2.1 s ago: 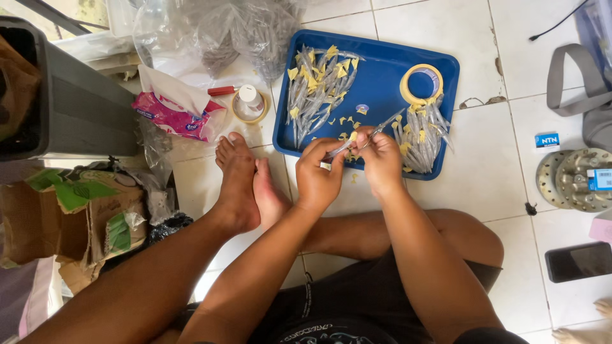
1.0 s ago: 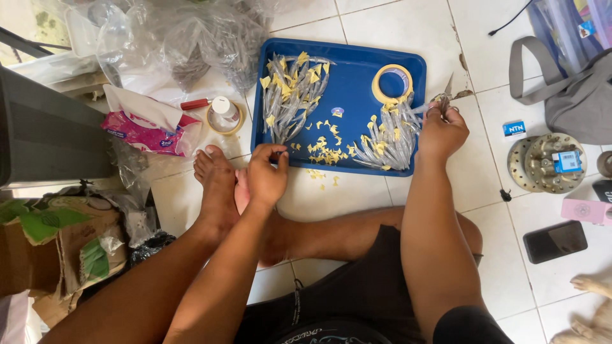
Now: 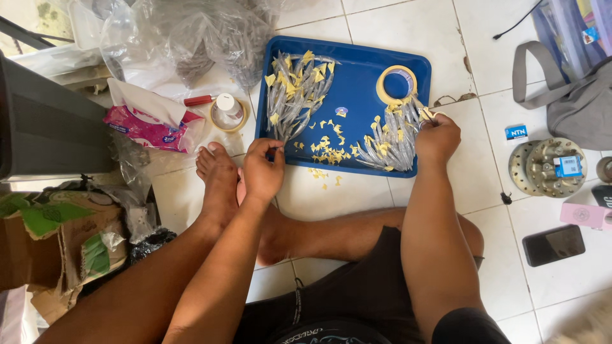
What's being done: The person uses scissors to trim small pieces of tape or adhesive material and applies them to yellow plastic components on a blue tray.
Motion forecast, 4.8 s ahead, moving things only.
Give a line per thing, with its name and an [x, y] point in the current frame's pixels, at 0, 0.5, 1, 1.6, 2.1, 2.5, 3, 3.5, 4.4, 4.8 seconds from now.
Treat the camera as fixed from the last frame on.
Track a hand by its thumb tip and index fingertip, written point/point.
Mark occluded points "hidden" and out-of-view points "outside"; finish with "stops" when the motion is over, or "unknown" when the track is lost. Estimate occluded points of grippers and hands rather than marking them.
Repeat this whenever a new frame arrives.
small metal scissors: [427, 117] [435, 107] [346, 149] [346, 142] [327, 155] stops
gray soft lure with yellow taped tail: hidden hidden hidden hidden [302, 136] [305, 140] [312, 142] [313, 144] [312, 143] [309, 141]
left hand: [278, 149]/[281, 146] [276, 148]/[277, 143] [298, 141]/[299, 137] [297, 132]/[297, 130] [304, 142]/[312, 129] [311, 141]/[313, 135] [317, 144]/[319, 134] [320, 146]/[320, 136] [318, 145]/[319, 137] [309, 143]/[316, 133]
right hand: [423, 124]/[424, 118] [428, 117]/[427, 112] [347, 160]/[344, 153] [348, 151]/[346, 146] [322, 168]/[325, 160] [316, 171]/[321, 164] [316, 168]/[322, 166] stops

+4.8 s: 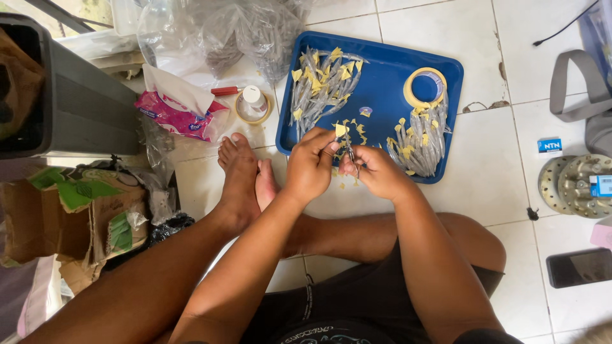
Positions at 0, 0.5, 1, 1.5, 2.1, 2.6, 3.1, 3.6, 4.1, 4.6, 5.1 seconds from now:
small metal scissors: [351, 154] [352, 153] [351, 152] [352, 155] [351, 159] [351, 163] [354, 163] [367, 157] [348, 149] [401, 118] [368, 135]
gray soft lure with yellow taped tail: [334, 139] [335, 137] [329, 132] [329, 134] [326, 134] [326, 135] [327, 136] [309, 132] [338, 152] [410, 131] hidden
gray soft lure with yellow taped tail: hidden hidden hidden hidden hidden hidden hidden hidden hidden [383, 154] [378, 141]
left hand: [333, 141]/[341, 131] [333, 140]/[341, 131] [329, 134]/[333, 128] [325, 133]/[333, 133] [325, 130]/[326, 132] [329, 127]/[327, 132] [329, 132]/[328, 133] [311, 131]/[316, 128] [341, 152]/[339, 150] [330, 147]/[330, 139] [312, 143]/[315, 137]
right hand: [339, 166]/[342, 169] [341, 165]/[344, 169] [340, 165]/[343, 170] [341, 169]/[345, 173] [342, 173]/[345, 176] [340, 178]/[346, 182] [346, 176]/[351, 183] [358, 165]/[361, 174] [343, 161]/[345, 147] [401, 130]/[405, 123] [369, 146]/[376, 138]

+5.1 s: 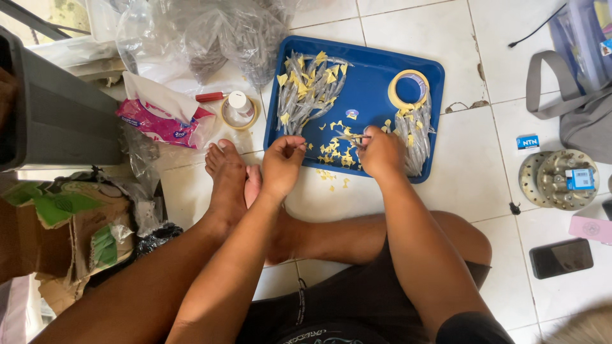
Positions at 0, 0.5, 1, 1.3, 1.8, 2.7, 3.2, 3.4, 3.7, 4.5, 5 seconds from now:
small metal scissors: [356, 138] [392, 130] [379, 136] [421, 107] [411, 103] [273, 134] [267, 137] stops
gray soft lure with yellow taped tail: [366, 143] [375, 139] [367, 151] [410, 126] [406, 122] hidden hidden hidden hidden hidden hidden
bunch of yellow tape scraps: [336, 153] [336, 153] [336, 153] [336, 153] [336, 153] [336, 153] [301, 150] [309, 153] [326, 156] [333, 161] [321, 181]
left hand: [301, 148]/[303, 142] [327, 158]/[329, 152] [356, 143]/[356, 140] [337, 149]/[340, 147] [353, 139]/[347, 133] [284, 130]/[275, 118] [280, 133]/[274, 122] [280, 134]/[274, 124] [281, 136]/[276, 126] stops
right hand: [358, 149]/[363, 140] [373, 140]/[386, 131] [356, 149]/[372, 135] [408, 127]/[419, 118] [405, 118]/[408, 108] [344, 136]/[334, 126] [332, 147]/[314, 145] [322, 149]/[306, 154] [348, 150]/[334, 156] [344, 157]/[337, 162] [332, 185]/[324, 191]

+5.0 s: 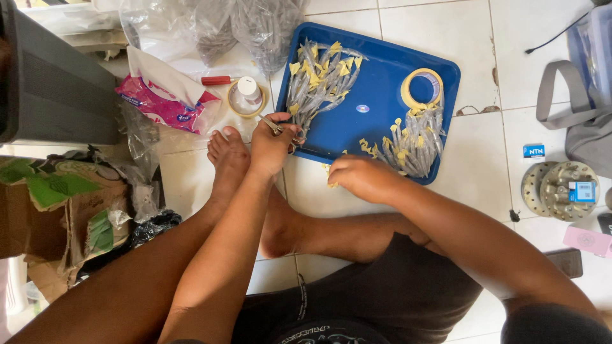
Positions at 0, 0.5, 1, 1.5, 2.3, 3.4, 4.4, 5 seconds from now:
small metal scissors: [277, 129] [278, 130] [279, 131] [278, 131] [281, 133] [362, 142] [325, 134] [314, 138]
gray soft lure with yellow taped tail: hidden hidden hidden hidden [382, 161] [389, 153] [400, 149] hidden
left hand: [293, 127]/[289, 118] [295, 129]/[290, 119] [295, 131]/[291, 121] [295, 131]/[291, 121] [297, 133]/[293, 125] [378, 154]/[374, 141] [345, 136]/[345, 133] [334, 139]/[333, 136]
right hand: [340, 180]/[330, 186] [340, 186]/[329, 187] [336, 182]/[336, 182] [380, 162]/[364, 146] [380, 156]/[374, 147] [385, 142]/[385, 133] [408, 147]/[404, 146] [357, 148]/[356, 147]

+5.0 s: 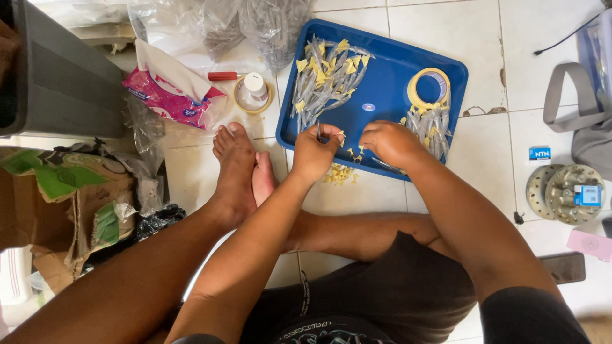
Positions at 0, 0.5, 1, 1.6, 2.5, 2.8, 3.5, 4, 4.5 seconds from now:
small metal scissors: [319, 135] [317, 135] [318, 136] [317, 138] [314, 138] [314, 139] [313, 140] [313, 142] [317, 158]
left hand: [339, 137]/[339, 133] [336, 136]/[336, 132] [337, 140]/[336, 136] [336, 139]/[335, 135] [332, 141]/[332, 138] [333, 141]/[332, 137] [332, 143]/[331, 140] [336, 150]/[334, 145] [326, 173]/[330, 170]
right hand: [362, 146]/[361, 145] [371, 141]/[363, 135] [369, 143]/[373, 145] [367, 138]/[373, 143] [366, 145]/[348, 148] [359, 153]/[351, 155] [362, 155]/[359, 157] [350, 153]/[347, 145] [352, 176]/[349, 179]

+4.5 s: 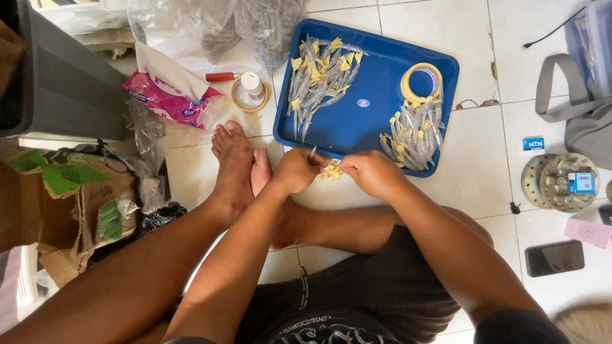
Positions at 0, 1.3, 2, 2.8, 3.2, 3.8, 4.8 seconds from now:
small metal scissors: [313, 155] [346, 143] [361, 121] [369, 123] [374, 124] [355, 139] [356, 138]
gray soft lure with yellow taped tail: hidden hidden hidden [343, 136] [346, 129] [349, 124] [348, 121]
left hand: [322, 169]/[326, 166] [353, 146]/[347, 136] [296, 115]/[289, 107] [338, 140]/[345, 136] [344, 133]/[351, 121] [349, 128]/[350, 115] [345, 124]/[348, 113]
right hand: [348, 170]/[345, 174] [348, 148]/[351, 141] [349, 126]/[350, 123] [348, 130]/[349, 131] [356, 132]/[353, 136] [341, 155]/[343, 147] [345, 150]/[347, 151]

